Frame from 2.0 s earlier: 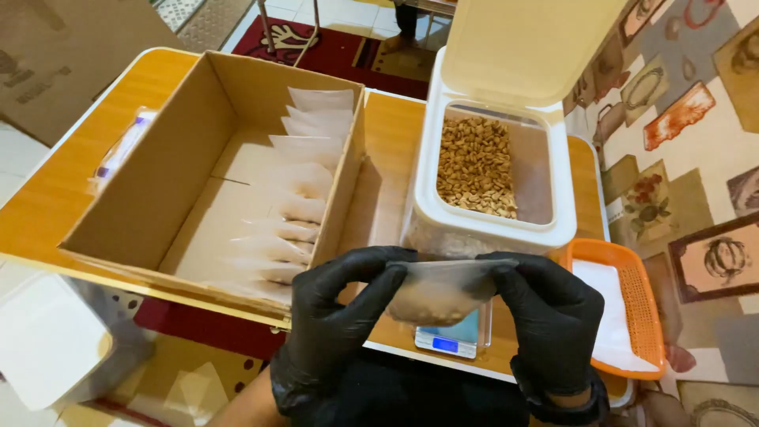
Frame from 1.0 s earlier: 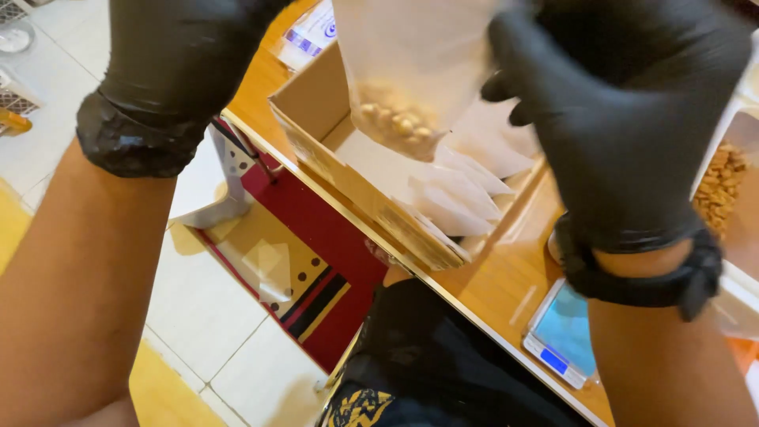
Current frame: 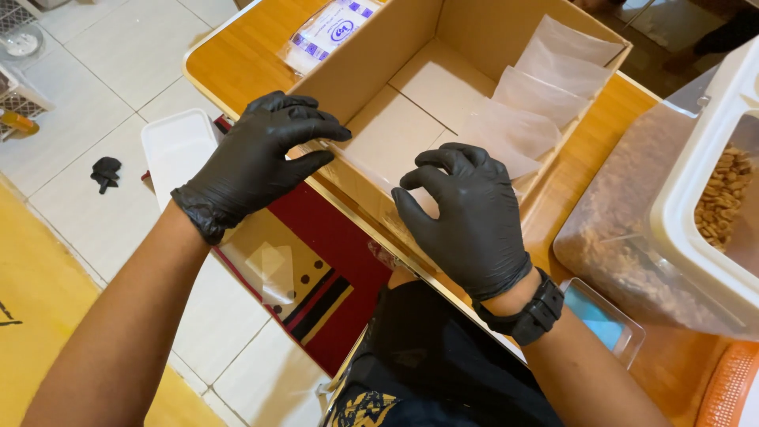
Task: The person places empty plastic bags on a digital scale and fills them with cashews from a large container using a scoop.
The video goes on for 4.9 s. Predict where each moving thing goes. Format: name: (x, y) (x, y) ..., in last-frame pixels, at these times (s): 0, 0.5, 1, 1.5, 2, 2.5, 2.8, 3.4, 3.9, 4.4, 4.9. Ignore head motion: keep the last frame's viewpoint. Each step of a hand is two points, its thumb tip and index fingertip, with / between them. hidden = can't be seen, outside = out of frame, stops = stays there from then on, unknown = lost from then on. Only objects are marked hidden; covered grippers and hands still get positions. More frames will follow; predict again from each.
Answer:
translucent plastic bag: hidden hidden hidden hidden outside outside (695, 398) outside (723, 387) (686, 373) (590, 378)
translucent plastic bag: hidden hidden hidden hidden hidden outside (717, 411) outside (753, 413) (745, 413) outside
left hand: (335, 156)/(346, 137) (423, 255)/(442, 236) outside outside outside outside (657, 361)/(666, 347) (737, 386)/(758, 380) (667, 358)/(678, 351) (641, 346)/(650, 339) (580, 335)/(588, 330)
right hand: (401, 187)/(408, 187) (535, 264)/(531, 250) outside outside outside outside outside outside outside outside/(724, 423) (693, 426)/(703, 394)

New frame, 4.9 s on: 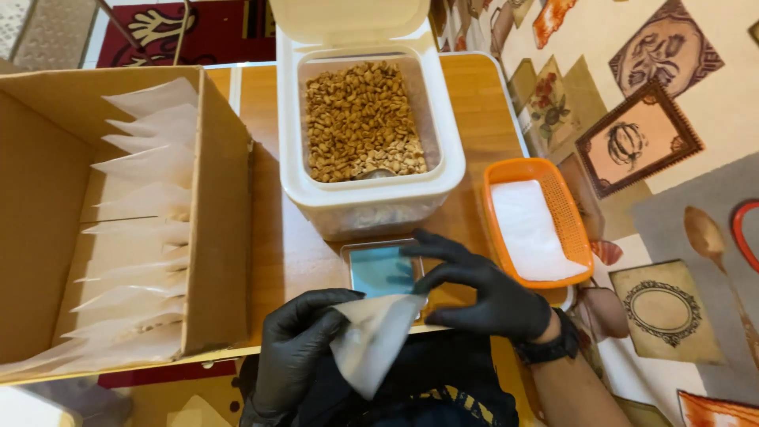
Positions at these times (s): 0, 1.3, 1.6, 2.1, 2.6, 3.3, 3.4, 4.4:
translucent plastic bag: (374, 336) (375, 300) (376, 299) (375, 307) (374, 309) (365, 319) (362, 319) (381, 320)
left hand: (343, 311)/(348, 300) (307, 295)/(320, 285) (309, 292)/(320, 279) (309, 292)/(316, 286) (299, 298)/(309, 292) (339, 311)/(343, 301) (335, 312)/(338, 300) (356, 318)/(369, 303)
right hand: (430, 318)/(422, 287) (436, 269)/(428, 266) (440, 267)/(431, 264) (439, 269)/(431, 274) (442, 267)/(432, 271) (399, 338)/(387, 287) (408, 328)/(394, 285) (406, 313)/(377, 286)

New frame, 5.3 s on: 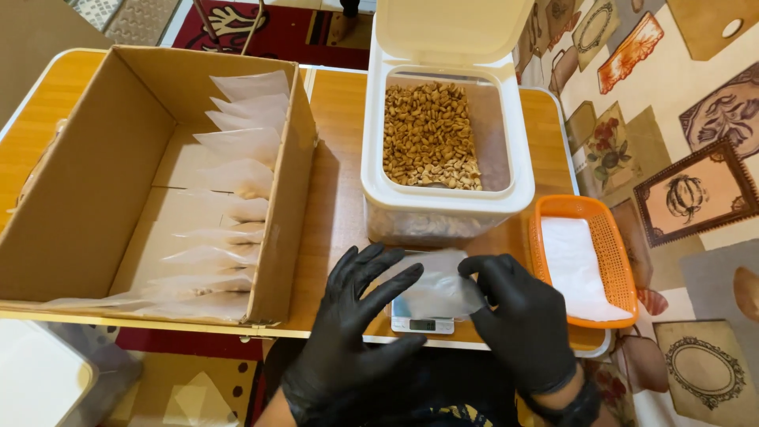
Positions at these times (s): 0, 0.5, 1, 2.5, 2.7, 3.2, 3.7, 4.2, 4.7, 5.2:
translucent plastic bag: (429, 282) (424, 283) (426, 281) (413, 282) (410, 281) (412, 279) (417, 311) (421, 297) (415, 284) (415, 284)
left hand: (421, 332)/(418, 275) (432, 322)/(430, 299) (404, 306)/(407, 287) (374, 314)/(371, 309) (372, 305)/(369, 306) (386, 300)/(379, 298) (396, 336)/(397, 330) (382, 317)/(388, 304) (389, 289)/(382, 281) (393, 302)/(378, 287)
right hand: (468, 282)/(463, 273) (452, 294)/(441, 285) (452, 302)/(440, 284) (435, 306)/(458, 310) (444, 309)/(458, 304) (450, 303)/(459, 293) (454, 333)/(456, 335) (462, 321)/(458, 329) (452, 315)/(446, 321) (457, 307)/(449, 313)

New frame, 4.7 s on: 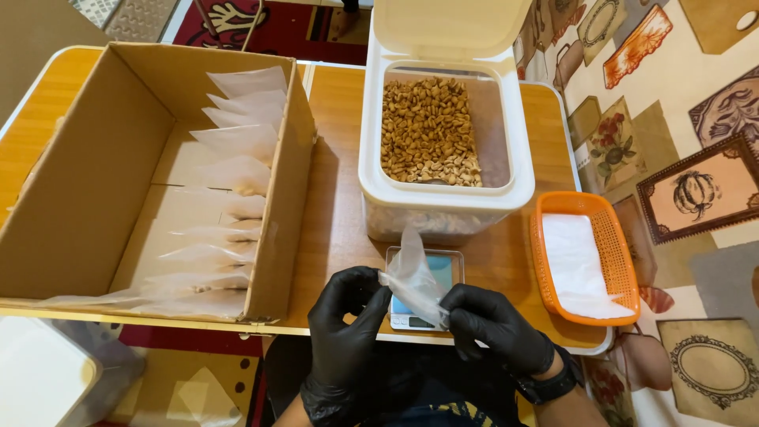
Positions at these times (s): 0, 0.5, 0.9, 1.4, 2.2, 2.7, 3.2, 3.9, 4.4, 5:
left hand: (387, 286)/(380, 278) (391, 300)/(376, 284) (395, 300)/(394, 293) (413, 317)/(417, 293) (418, 331)/(417, 279) (387, 300)/(379, 292) (387, 299)/(386, 299) (384, 309)/(382, 295) (387, 296)/(385, 277) (383, 295)/(385, 275)
right hand: (451, 313)/(445, 319) (456, 304)/(448, 311) (455, 305)/(456, 316) (457, 305)/(451, 313) (444, 291)/(449, 281) (452, 294)/(464, 297) (456, 296)/(459, 295) (455, 289)/(465, 288) (456, 288)/(465, 278) (454, 294)/(461, 292)

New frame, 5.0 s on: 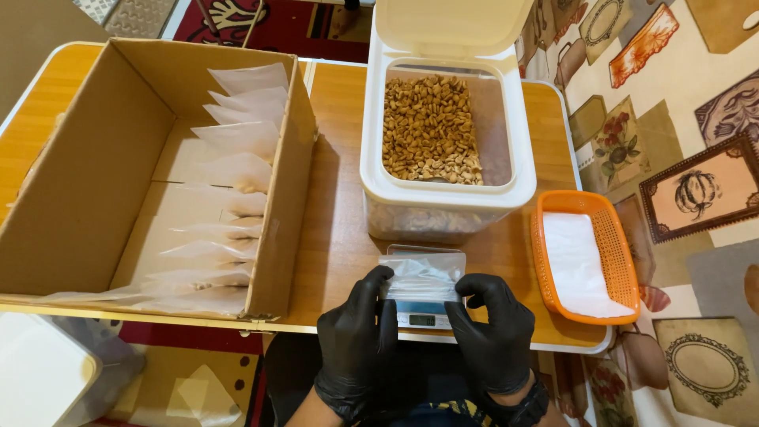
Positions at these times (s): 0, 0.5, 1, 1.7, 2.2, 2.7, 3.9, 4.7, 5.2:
translucent plastic bag: (422, 278) (422, 281) (427, 275) (425, 285) (416, 291) (417, 319) (416, 318) (419, 288) (424, 276)
left hand: (385, 295)/(386, 275) (383, 296)/(380, 299) (401, 280)/(399, 284) (396, 286)/(397, 279) (394, 298)/(401, 287) (414, 388)/(421, 254) (427, 342)/(422, 254) (430, 317)/(425, 251) (433, 304)/(431, 241)
right hand: (455, 294)/(462, 293) (453, 298)/(466, 304) (456, 317)/(482, 283) (454, 323)/(443, 319) (445, 335)/(434, 323) (456, 341)/(447, 330) (453, 352)/(445, 333) (433, 183)/(443, 176) (451, 150)/(464, 155)

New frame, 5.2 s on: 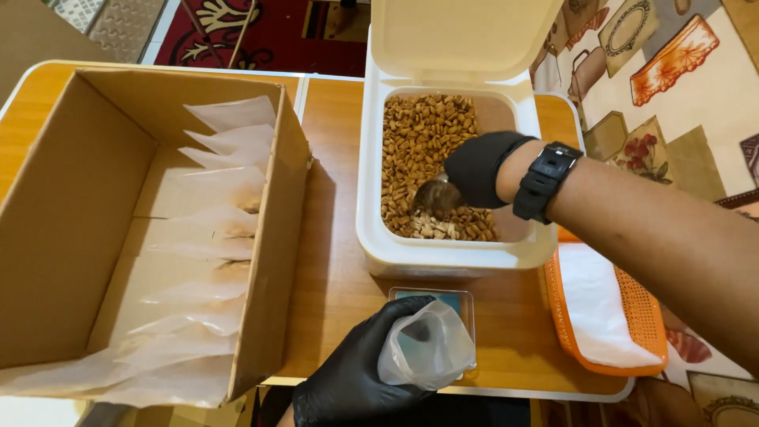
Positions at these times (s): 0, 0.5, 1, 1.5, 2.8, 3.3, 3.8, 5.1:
translucent plastic bag: (427, 346) (428, 313) (424, 316) (394, 335) (420, 398) (426, 409) (413, 340) (439, 344)
metal scoop: (436, 197) (409, 201) (415, 214) (430, 184) (441, 346) (451, 372) (454, 320) (442, 201)
left hand: (438, 386)/(434, 300) (436, 350)/(424, 273) (434, 353)/(427, 272) (398, 369)/(409, 306) (409, 404)/(441, 373) (394, 405)/(444, 368) (371, 355)/(390, 330) (385, 335)/(403, 288)
right hand: (455, 182)/(469, 186) (417, 196)/(452, 192) (425, 196)/(438, 204) (450, 158)/(460, 168) (460, 323)/(435, 317) (470, 354)/(438, 351) (502, 293)/(460, 281) (465, 183)/(465, 183)

